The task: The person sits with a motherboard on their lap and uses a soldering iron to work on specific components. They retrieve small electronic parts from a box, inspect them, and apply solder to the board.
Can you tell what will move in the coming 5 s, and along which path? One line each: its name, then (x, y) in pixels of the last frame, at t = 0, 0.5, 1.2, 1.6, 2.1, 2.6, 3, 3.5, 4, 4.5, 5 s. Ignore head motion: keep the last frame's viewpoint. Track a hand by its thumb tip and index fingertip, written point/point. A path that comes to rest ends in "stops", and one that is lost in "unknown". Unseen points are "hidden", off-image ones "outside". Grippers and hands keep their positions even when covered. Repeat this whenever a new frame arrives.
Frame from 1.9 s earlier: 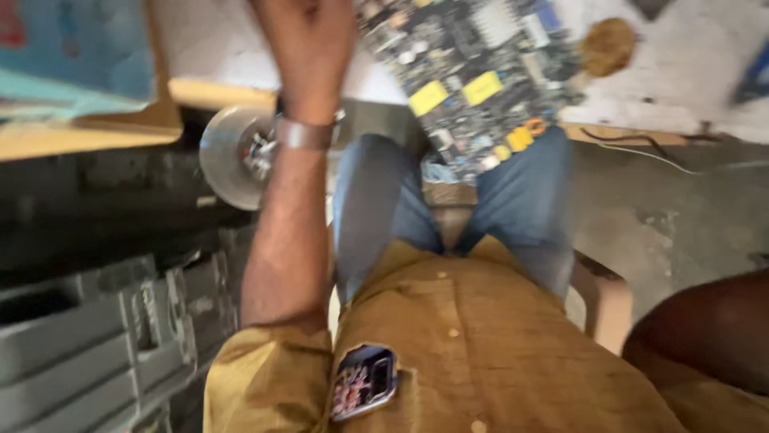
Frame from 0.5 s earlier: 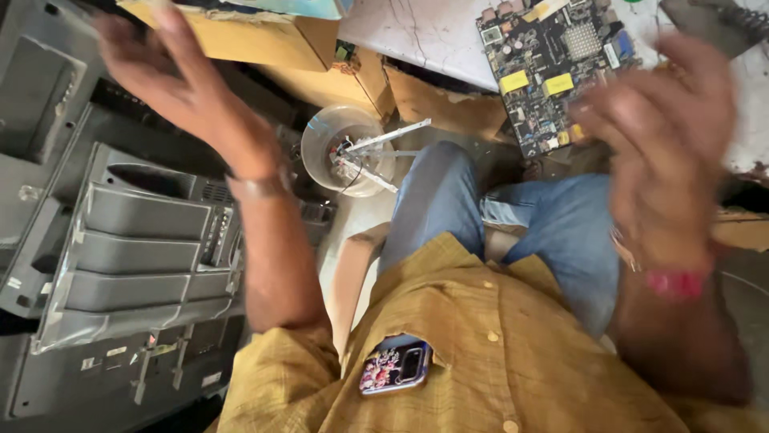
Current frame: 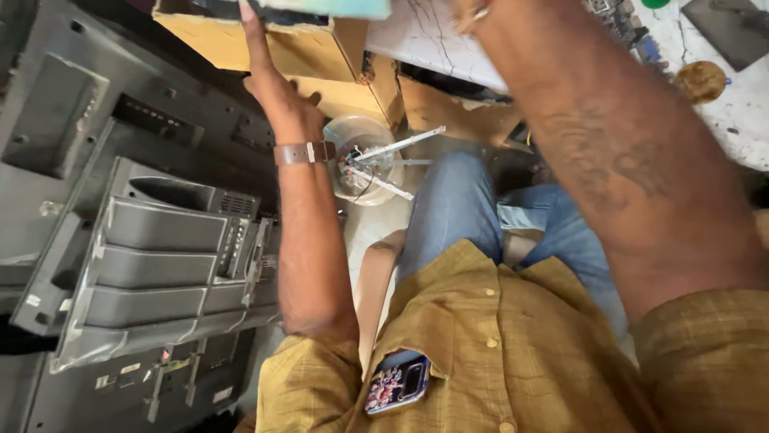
open cardboard parts box: (267, 42) (246, 88) (530, 205) (575, 224) (567, 221) (574, 228) (572, 231) (567, 230) (568, 236) (558, 233) (561, 229)
bunch of clear plastic parts bags: hidden (260, 69) (524, 227) (563, 235) (559, 230) (552, 228) (566, 234) (540, 228) (554, 233) (609, 229) (597, 229)
left hand: (254, 32)/(252, 47) (235, 127)/(245, 109) (383, 194)/(381, 153) (484, 221)/(492, 183) (477, 222)/(481, 175) (479, 225)/(477, 179) (482, 231)/(478, 181) (482, 233)/(481, 182) (483, 232)/(475, 187) (484, 227)/(480, 186) (486, 227)/(481, 187)

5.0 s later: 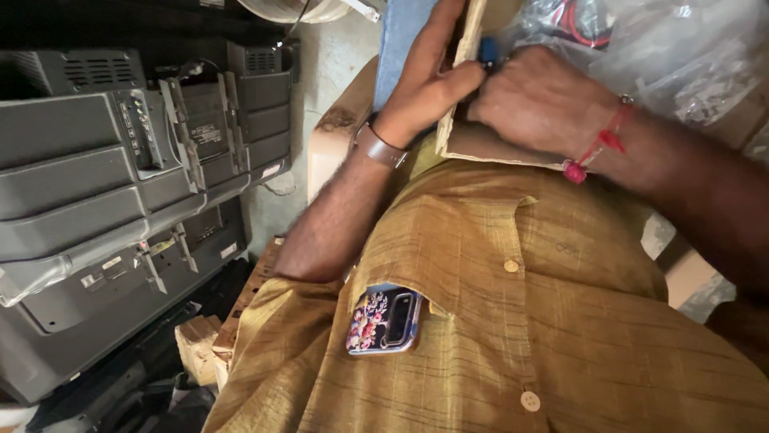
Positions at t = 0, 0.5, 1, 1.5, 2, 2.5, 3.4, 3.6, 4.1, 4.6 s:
open cardboard parts box: (595, 66) (622, 60) (661, 65) (661, 65) (661, 65) (661, 65) (675, 46) (679, 44) (678, 41) (670, 42)
bunch of clear plastic parts bags: (655, 54) (669, 32) (639, 67) stops
small blue capacitor: hidden (527, 119) (561, 86) (563, 83) (565, 81) (565, 77) hidden hidden hidden hidden
left hand: (470, 71)/outside (481, 64)/outside (532, 104)/(542, 80) (526, 97)/(539, 82) (527, 100)/(545, 80) (533, 101)/(546, 80) (537, 119)/(555, 48) (537, 117)/(558, 48) (537, 113)/(556, 40) (542, 111)/(558, 30)
right hand: (477, 109)/(474, 112) (514, 130)/(519, 106) (561, 94)/(577, 75) (569, 95)/(589, 75) (572, 92)/(594, 76) (575, 84)/(591, 69) outside outside outside outside

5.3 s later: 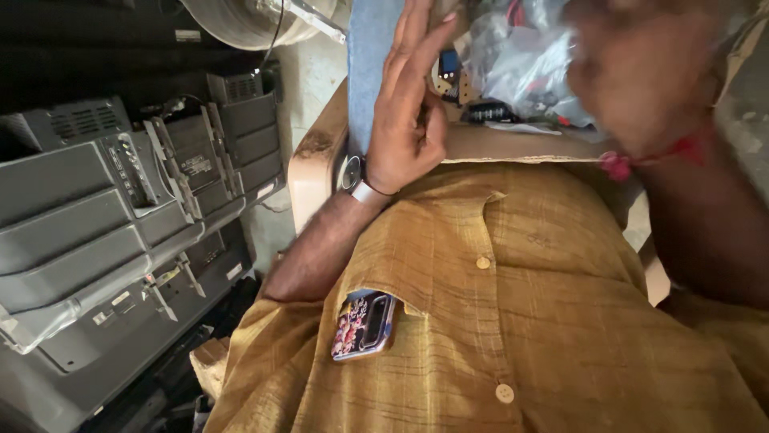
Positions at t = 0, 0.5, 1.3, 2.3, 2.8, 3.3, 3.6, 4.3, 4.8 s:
bunch of clear plastic parts bags: (529, 63) (622, 46) (644, 49) (635, 43) (641, 36) (652, 39) stops
small blue capacitor: hidden hidden hidden hidden (483, 80) (491, 85) (497, 85) (497, 71) (478, 39)
paper strip of blue capacitors: (449, 72) (449, 72) (481, 70) (477, 88) hidden hidden hidden (500, 99) (500, 99)
left hand: (416, 103)/(444, 34) (425, 93)/(446, 31) (422, 96)/(447, 29) (426, 94)/(451, 25) (458, 84)/(472, 33) (488, 104)/(483, 72) (483, 107)/(482, 87) (478, 87)/(490, 75) (459, 71)/(461, 69)
right hand: (571, 67)/(563, 29) (524, 126)/(486, 110) (513, 73)/(510, 51) (496, 78)/(492, 72) (486, 90)/(498, 65) (505, 77)/(508, 60) (512, 67)/(510, 60) (517, 61)/(504, 58) (519, 62)/(511, 49)

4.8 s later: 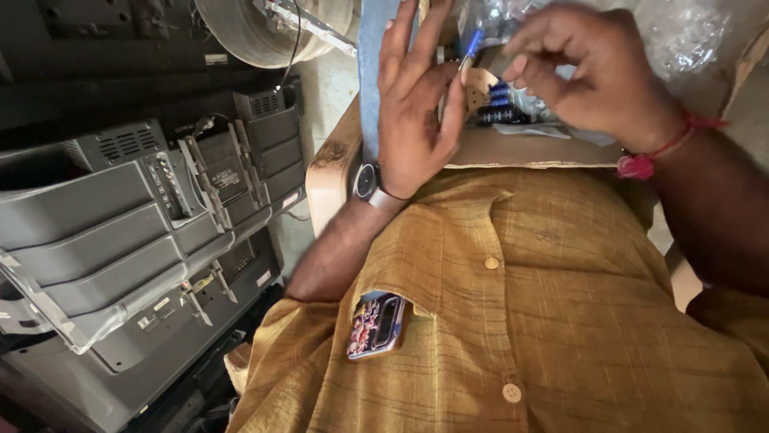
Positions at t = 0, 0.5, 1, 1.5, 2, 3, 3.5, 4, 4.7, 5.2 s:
open cardboard parts box: (577, 72) (577, 72) (577, 72) (568, 64) (562, 68) (573, 63) (584, 63) (586, 58) (580, 37) (583, 49)
bunch of clear plastic parts bags: (649, 42) (649, 42) (649, 42) (615, 1) (640, 11) outside (629, 10) (605, 17) (574, 17) (557, 5)
small blue capacitor: (475, 43) (458, 22) (466, 24) hidden hidden hidden hidden hidden hidden hidden
paper strip of blue capacitors: (490, 91) (485, 86) (494, 57) (512, 28) (512, 28) (512, 28) (512, 28) (512, 28) hidden hidden
left hand: (458, 75)/(460, 73) (449, 62)/(447, 53) (451, 64)/(454, 47) (492, 95)/(485, 44) (498, 147)/(494, 48) (494, 148)/(536, 69) (487, 106)/(512, 82) (488, 94)/(501, 79) (499, 100)/(522, 69) (497, 100)/(529, 53)
right hand: (517, 62)/(508, 51) (519, 94)/(506, 73) (522, 60)/(530, 49) (568, 103)/(556, 77) (637, 122)/(681, 33) (476, 88)/outside (650, 72)/(641, 36) (595, 32)/outside (551, 59)/(559, 21) (554, 114)/(543, 90)

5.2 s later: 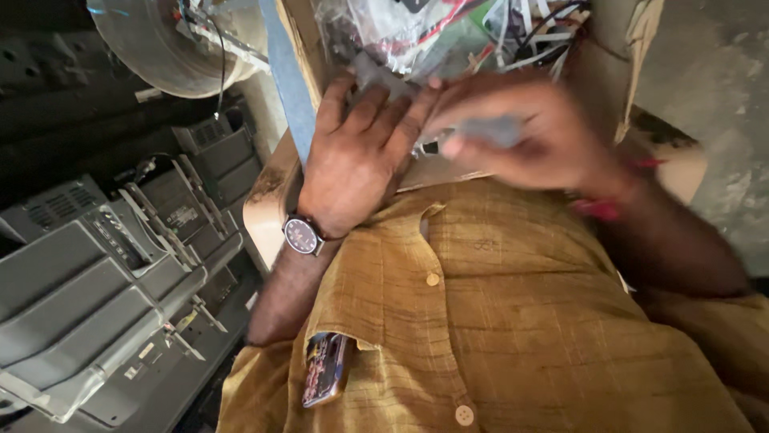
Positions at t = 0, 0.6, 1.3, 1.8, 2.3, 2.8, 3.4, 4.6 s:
bunch of clear plastic parts bags: (415, 72) (420, 85) (432, 73) (440, 74) (444, 69) (446, 53) stops
small dark blue capacitor: hidden hidden hidden hidden (483, 143) (416, 144) (415, 140) (417, 137)
left hand: (407, 136)/(424, 91) (417, 130)/(467, 132) (396, 129)/(424, 82) (400, 129)/(418, 82) (433, 175)/(429, 100) (410, 156)/(406, 135) stops
right hand: (452, 159)/(437, 137) (458, 67)/(470, 15) (530, 119)/(534, 113) (540, 120)/(548, 115) (497, 158)/(496, 129) (436, 155)/(425, 131) (426, 149)/(423, 133) (430, 142)/(426, 123)

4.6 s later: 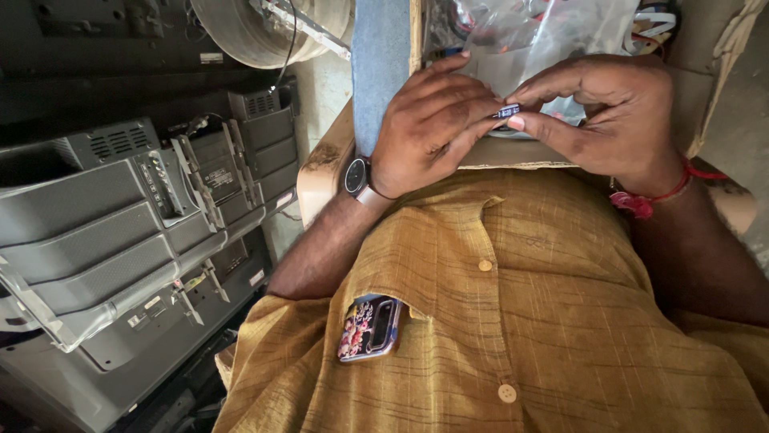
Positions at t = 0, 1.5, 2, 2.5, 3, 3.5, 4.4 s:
small dark blue capacitor: (508, 111) (510, 118) (508, 125) (510, 116) (506, 119) (509, 119) (487, 120)
left hand: (494, 125)/(498, 106) (486, 121)/(494, 113) (467, 120)/(492, 118) (475, 120)/(497, 106) (496, 126)/(502, 111) (502, 129)/(505, 98) (488, 130)/(486, 109)
right hand: (520, 117)/(522, 97) (518, 134)/(516, 109) (521, 129)/(514, 115) (521, 124)/(523, 107) (504, 133)/(514, 116) (520, 131)/(514, 122) (519, 118)/(518, 93)

